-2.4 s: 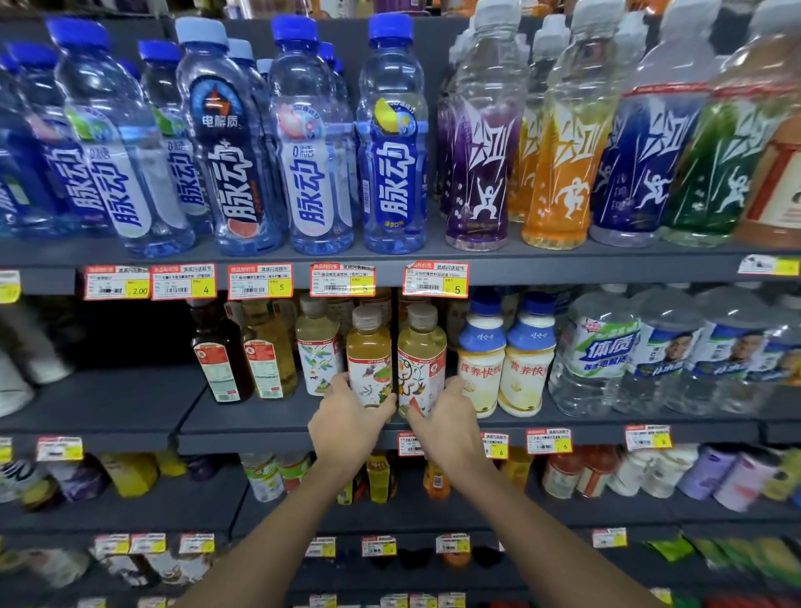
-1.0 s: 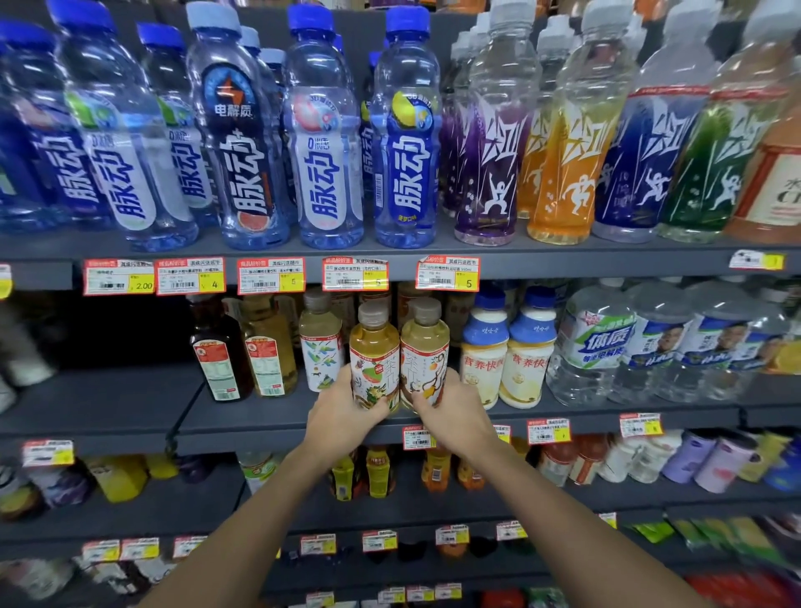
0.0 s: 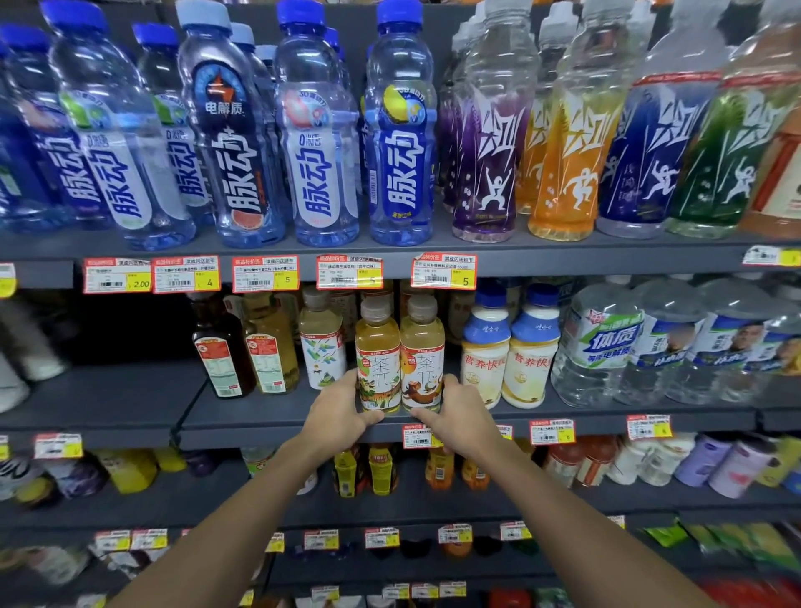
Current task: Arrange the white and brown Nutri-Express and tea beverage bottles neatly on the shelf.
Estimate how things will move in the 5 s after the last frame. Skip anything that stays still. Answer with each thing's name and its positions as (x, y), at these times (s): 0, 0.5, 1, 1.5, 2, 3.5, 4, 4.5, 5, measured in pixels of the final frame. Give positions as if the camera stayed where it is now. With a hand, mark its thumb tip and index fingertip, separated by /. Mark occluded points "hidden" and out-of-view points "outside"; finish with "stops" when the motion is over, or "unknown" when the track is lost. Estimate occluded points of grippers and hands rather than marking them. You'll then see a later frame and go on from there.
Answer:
left hand: (384, 411)/(369, 372) (384, 411)/(371, 372) (388, 411)/(369, 369) (386, 408)/(367, 370) (337, 388)/(332, 380) (292, 370)/(262, 386) (283, 381)/(259, 391) (284, 383)/(258, 394) (284, 385)/(250, 395)
right hand: (414, 406)/(436, 386) (412, 405)/(442, 392) (420, 408)/(446, 393) (421, 407)/(445, 392) (404, 388)/(423, 405) (318, 385)/(351, 373) (296, 387)/(342, 374) (290, 378)/(334, 371) (289, 382)/(330, 364)

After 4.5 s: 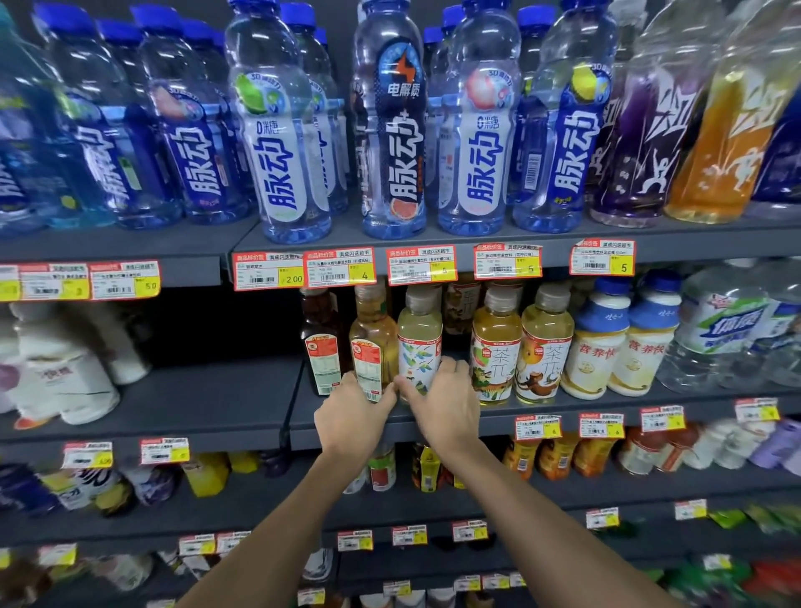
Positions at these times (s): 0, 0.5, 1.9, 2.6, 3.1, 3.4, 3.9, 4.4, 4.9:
pale tea bottle with cyclist label: (419, 342) (423, 342) (435, 352) stops
left hand: (393, 379)/(363, 391) (391, 380)/(356, 392) (376, 396)/(361, 375) (385, 401)/(364, 362) (391, 414)/(376, 362) (388, 415)/(372, 359) (390, 408)/(365, 363) (340, 377)/(285, 351) (350, 370)/(312, 350)
right hand: (401, 373)/(439, 364) (402, 377)/(438, 358) (427, 394)/(448, 365) (426, 394)/(454, 373) (435, 409)/(452, 388) (437, 407)/(451, 382) (427, 405)/(451, 384) (425, 391)/(449, 372) (427, 392)/(454, 380)

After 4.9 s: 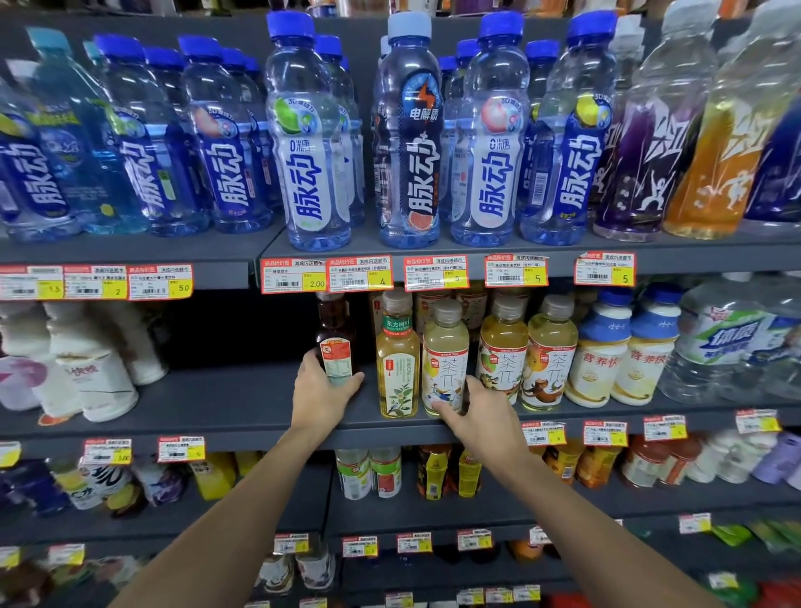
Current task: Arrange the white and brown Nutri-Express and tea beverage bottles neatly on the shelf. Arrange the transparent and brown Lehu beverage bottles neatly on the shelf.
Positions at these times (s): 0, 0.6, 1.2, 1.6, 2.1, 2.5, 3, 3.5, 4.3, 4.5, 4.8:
left hand: (362, 374)/(325, 355) (374, 403)/(336, 371) (371, 397)/(320, 368) (355, 408)/(326, 373) (349, 410)/(331, 377) (350, 417)/(327, 383) (348, 419)/(326, 386) (351, 421)/(327, 383) (336, 414)/(294, 394) (341, 469)/(323, 464) (347, 501)/(336, 492)
right hand: (436, 397)/(462, 386) (436, 398)/(458, 382) (434, 400)/(458, 386) (431, 401)/(461, 393) (433, 401)/(461, 391) (444, 411)/(462, 391) (443, 408)/(464, 389) (445, 409)/(462, 391) (456, 409)/(466, 402) (431, 463)/(435, 461) (395, 496)/(399, 487)

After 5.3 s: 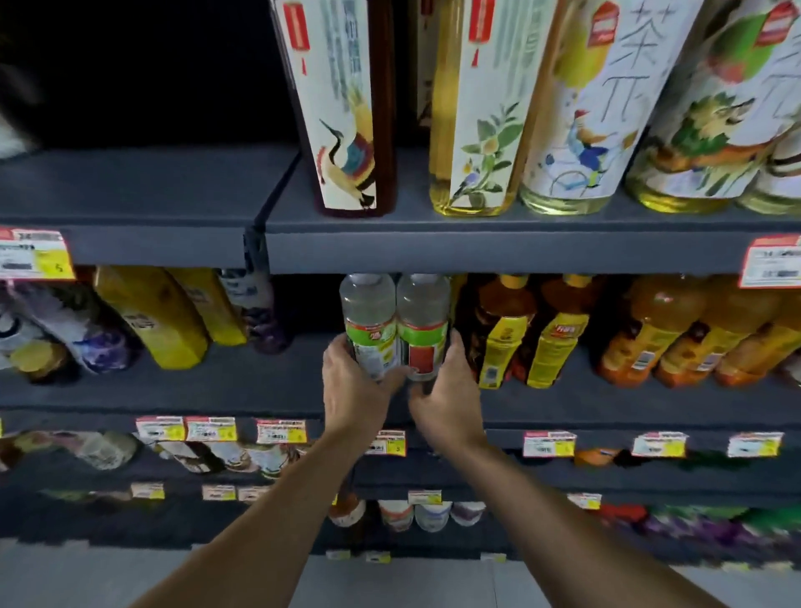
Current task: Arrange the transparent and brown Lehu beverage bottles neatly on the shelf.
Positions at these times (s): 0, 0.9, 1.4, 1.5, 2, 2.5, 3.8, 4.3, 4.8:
clear bottle with green label: (370, 326) (366, 331) (366, 330) (365, 331) (362, 338) (359, 341) stops
clear bottle with green label: (423, 326) (422, 332) (423, 332) (425, 334) (424, 337) (425, 340) (417, 342) stops
brown Lehu bottle with yellow cap: (501, 331) (501, 331) (501, 331) (501, 331) (501, 331) (501, 331) (501, 331) (517, 331) (527, 344)
left hand: (407, 368)/(358, 337) (384, 392)/(364, 356) (380, 403)/(365, 355) (378, 407)/(363, 356) (370, 417)/(356, 364) (368, 417)/(353, 368) (526, 418)/(492, 388) (529, 380)/(482, 335) (514, 408)/(480, 360)
right hand: (407, 374)/(437, 328) (405, 395)/(441, 353) (401, 402)/(432, 364) (401, 404)/(434, 364) (402, 412)/(425, 363) (405, 420)/(425, 367) (547, 419)/(559, 390) (529, 372)/(563, 337) (531, 366)/(558, 333)

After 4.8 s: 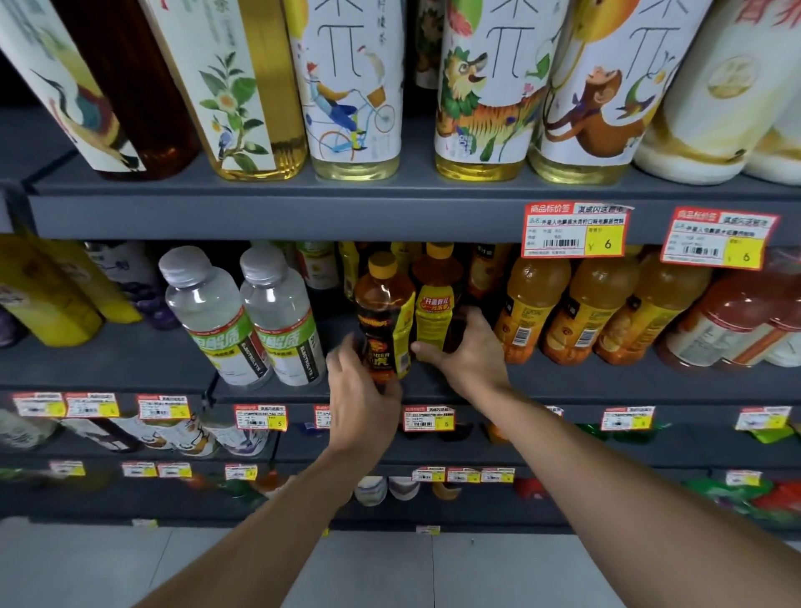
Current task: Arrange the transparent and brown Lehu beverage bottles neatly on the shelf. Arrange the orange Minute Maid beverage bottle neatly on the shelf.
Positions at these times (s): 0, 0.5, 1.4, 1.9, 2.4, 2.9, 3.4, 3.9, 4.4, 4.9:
brown Lehu bottle with yellow cap: (384, 318) (385, 317) (378, 323) (375, 324) (374, 324) (372, 325) (367, 327) stops
brown Lehu bottle with yellow cap: (434, 302) (450, 322) (439, 321) (437, 322) (438, 326) (438, 327) (436, 329) (429, 330) (421, 328) (421, 328)
left hand: (389, 383)/(359, 336) (401, 362)/(378, 329) (394, 389)/(359, 344) (391, 387)/(358, 347) (388, 388)/(359, 350) (385, 388)/(357, 349) (380, 389)/(347, 347) (376, 389)/(344, 348) (493, 398)/(481, 383) (538, 352)/(496, 314)
right hand: (413, 342)/(448, 310) (424, 374)/(457, 322) (426, 375)/(437, 328) (419, 391)/(445, 335) (423, 391)/(443, 338) (419, 394)/(443, 342) (416, 394)/(442, 347) (413, 395)/(438, 347) (519, 365)/(532, 356) (560, 347)/(607, 325)

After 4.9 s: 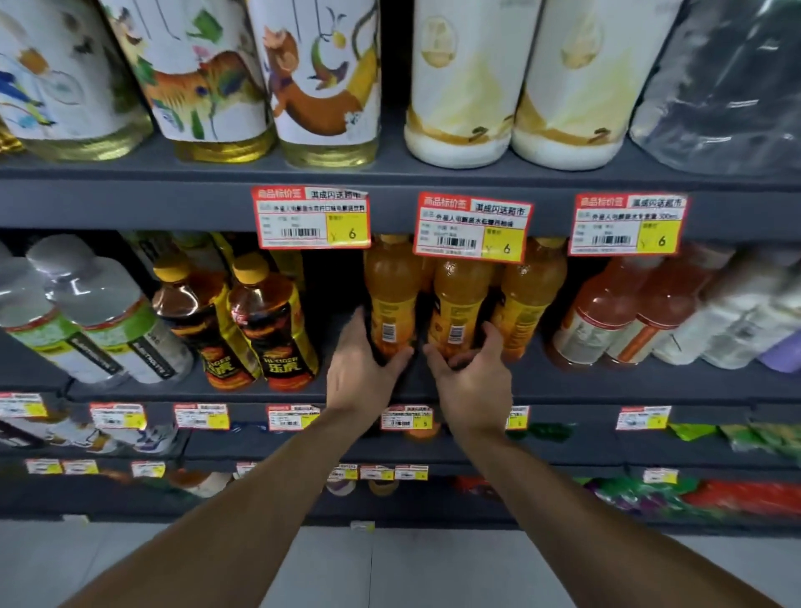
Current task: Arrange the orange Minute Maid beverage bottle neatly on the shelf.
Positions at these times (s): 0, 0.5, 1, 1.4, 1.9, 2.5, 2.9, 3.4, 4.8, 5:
orange Minute Maid bottle: (392, 298) (382, 312) (388, 313) (367, 319) stops
orange Minute Maid bottle: (458, 301) (446, 309) (445, 310) (442, 313) (444, 320) (444, 321) (441, 322) (445, 323) (437, 322) (437, 322)
orange Minute Maid bottle: (527, 298) (527, 298) (527, 298) (527, 298) (527, 298) (527, 298) (527, 298) (521, 292) (510, 321) (510, 322)
left hand: (409, 349)/(372, 308) (404, 370)/(359, 339) (400, 380)/(364, 339) (386, 380)/(348, 339) (380, 389)/(351, 348) (384, 389)/(355, 351) (384, 394)/(354, 363) (456, 378)/(431, 385) (444, 375)/(408, 358) (443, 374)/(407, 356)
right hand: (430, 344)/(486, 321) (424, 362)/(437, 339) (435, 365)/(440, 329) (422, 383)/(439, 335) (426, 398)/(442, 348) (426, 392)/(443, 357) (430, 393)/(453, 353) (494, 328)/(533, 314) (483, 390)/(509, 339) (480, 394)/(510, 339)

